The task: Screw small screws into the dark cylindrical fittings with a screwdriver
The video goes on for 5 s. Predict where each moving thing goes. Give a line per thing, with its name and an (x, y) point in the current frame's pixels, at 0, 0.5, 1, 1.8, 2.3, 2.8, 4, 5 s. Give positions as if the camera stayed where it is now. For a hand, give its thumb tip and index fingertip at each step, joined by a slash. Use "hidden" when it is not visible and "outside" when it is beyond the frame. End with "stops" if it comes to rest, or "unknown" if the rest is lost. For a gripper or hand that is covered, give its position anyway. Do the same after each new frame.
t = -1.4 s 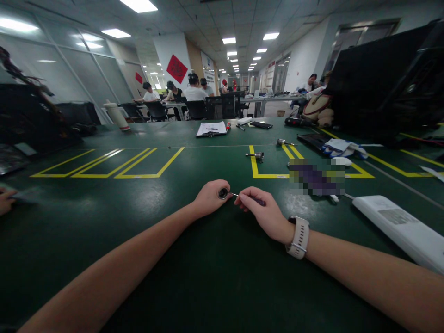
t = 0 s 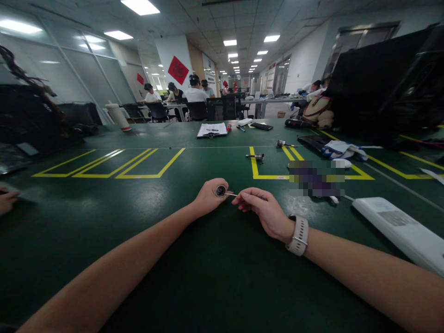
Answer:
purple-handled screwdriver: (241, 196) (243, 197) (241, 196) (242, 195) (242, 196) (243, 198) (245, 197) (249, 200)
right hand: (243, 195)/(237, 199) (242, 195)/(238, 200) (244, 194)/(238, 199) (244, 193)/(239, 198) (244, 194)/(238, 198) (243, 195)/(238, 199) (249, 193)/(248, 200) (240, 198)/(236, 206)

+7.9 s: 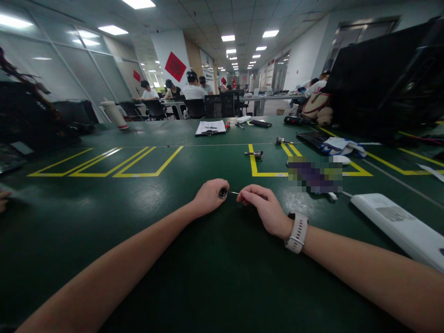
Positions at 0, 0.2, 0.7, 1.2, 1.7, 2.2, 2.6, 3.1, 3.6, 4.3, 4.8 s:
dark cylindrical fitting with silver rim: (223, 192) (223, 194) (223, 192) (224, 194) (224, 195) (224, 193) (223, 193) (224, 195) (224, 193) (209, 175) (225, 195)
purple-handled screwdriver: (243, 195) (243, 196) (244, 193) (243, 194) (243, 194) (247, 195) (246, 193) (247, 195) (250, 190) (231, 197) (267, 282)
left hand: (224, 194)/(226, 195) (225, 195)/(227, 196) (225, 194)/(226, 195) (225, 195)/(227, 196) (227, 196)/(228, 197) (226, 195)/(227, 196) (225, 195)/(227, 196) (225, 197)/(227, 197) (227, 194)/(227, 195) (218, 173)/(212, 173) (242, 196)/(232, 194)
right hand: (242, 192)/(238, 199) (242, 194)/(238, 202) (246, 189)/(243, 197) (245, 190)/(242, 197) (245, 190)/(242, 196) (251, 189)/(250, 197) (251, 188)/(249, 195) (249, 191)/(249, 199) (253, 185)/(252, 193) (227, 204)/(221, 202) (275, 306)/(250, 299)

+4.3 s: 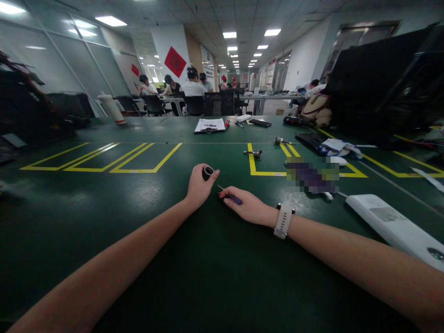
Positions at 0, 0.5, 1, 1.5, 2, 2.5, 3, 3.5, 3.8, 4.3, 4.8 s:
dark cylindrical fitting with silver rim: (207, 172) (223, 192) (238, 224) (245, 241) (248, 248) (247, 254) (243, 246) (245, 241) (249, 247) (250, 250) (249, 257)
purple-handled screwdriver: (229, 195) (263, 278) (296, 244) (303, 274) (307, 311) (296, 319) (321, 286) (299, 260) (300, 273) (313, 305) (306, 309)
left hand: (217, 171)/(210, 171) (240, 194)/(231, 191) (241, 230)/(242, 213) (236, 250)/(245, 227) (252, 260)/(250, 232) (252, 257)/(256, 247) (249, 256)/(245, 232) (246, 247)/(243, 230) (247, 247)/(245, 232) (254, 259)/(250, 234) (254, 256)/(255, 241)
right hand: (225, 202)/(219, 199) (270, 301)/(245, 294) (283, 231)/(286, 251) (280, 263)/(289, 291) (289, 308)/(279, 310) (276, 308)/(272, 318) (297, 273)/(295, 298) (279, 252)/(287, 278) (277, 263)/(286, 287) (293, 301)/(285, 306) (284, 303)/(274, 308)

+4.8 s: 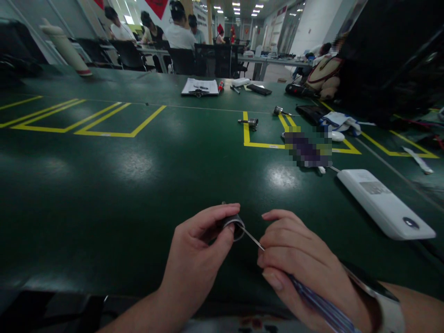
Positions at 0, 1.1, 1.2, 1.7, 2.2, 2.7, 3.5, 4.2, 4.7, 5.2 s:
dark cylindrical fitting with silver rim: (233, 227) (223, 211) (224, 211) (223, 213) (234, 223) (236, 225) (236, 221) (237, 227) stops
purple-handled screwdriver: (290, 277) (277, 237) (277, 239) (297, 245) (302, 254) (296, 264) (295, 274) (292, 285) (295, 288) (294, 295)
left hand: (239, 226)/(241, 211) (225, 218)/(215, 203) (226, 219)/(216, 204) (226, 219)/(220, 200) (237, 227)/(237, 207) (236, 229)/(242, 210) (236, 227)/(237, 205) (234, 228)/(235, 224) (235, 227)/(238, 219) (235, 228)/(239, 223)
right hand: (267, 271)/(257, 277) (257, 231)/(262, 257) (256, 235)/(261, 261) (275, 237)/(270, 260) (282, 253)/(268, 258) (271, 262)/(260, 266) (269, 263)/(259, 268) (267, 274)/(256, 279) (271, 274)/(262, 285) (273, 281)/(261, 290)

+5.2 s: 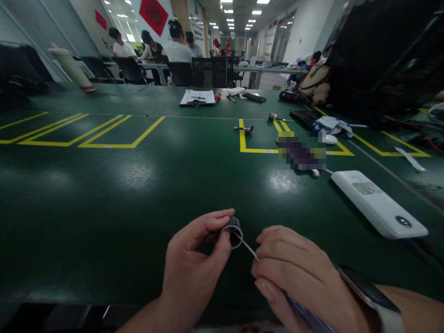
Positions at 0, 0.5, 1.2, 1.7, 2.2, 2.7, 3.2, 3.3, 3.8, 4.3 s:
dark cylindrical fitting with silver rim: (232, 232) (227, 227) (192, 131) (201, 152) (202, 157) stops
purple-handled screwdriver: (283, 291) (291, 287) (236, 150) (230, 153) (221, 164) (221, 158) (221, 160) (220, 160) (225, 162) (222, 159)
left hand: (230, 231)/(234, 227) (227, 223)/(231, 216) (206, 136)/(196, 129) (215, 158)/(208, 150) (211, 159)/(206, 159) stops
right hand: (264, 279)/(252, 288) (273, 285)/(257, 287) (225, 143)/(222, 149) (221, 148)/(221, 151) (211, 162)/(210, 166) (219, 153)/(216, 160) (218, 155)/(216, 163) (220, 153)/(216, 161) (216, 158)/(213, 166) (220, 155)/(217, 162)

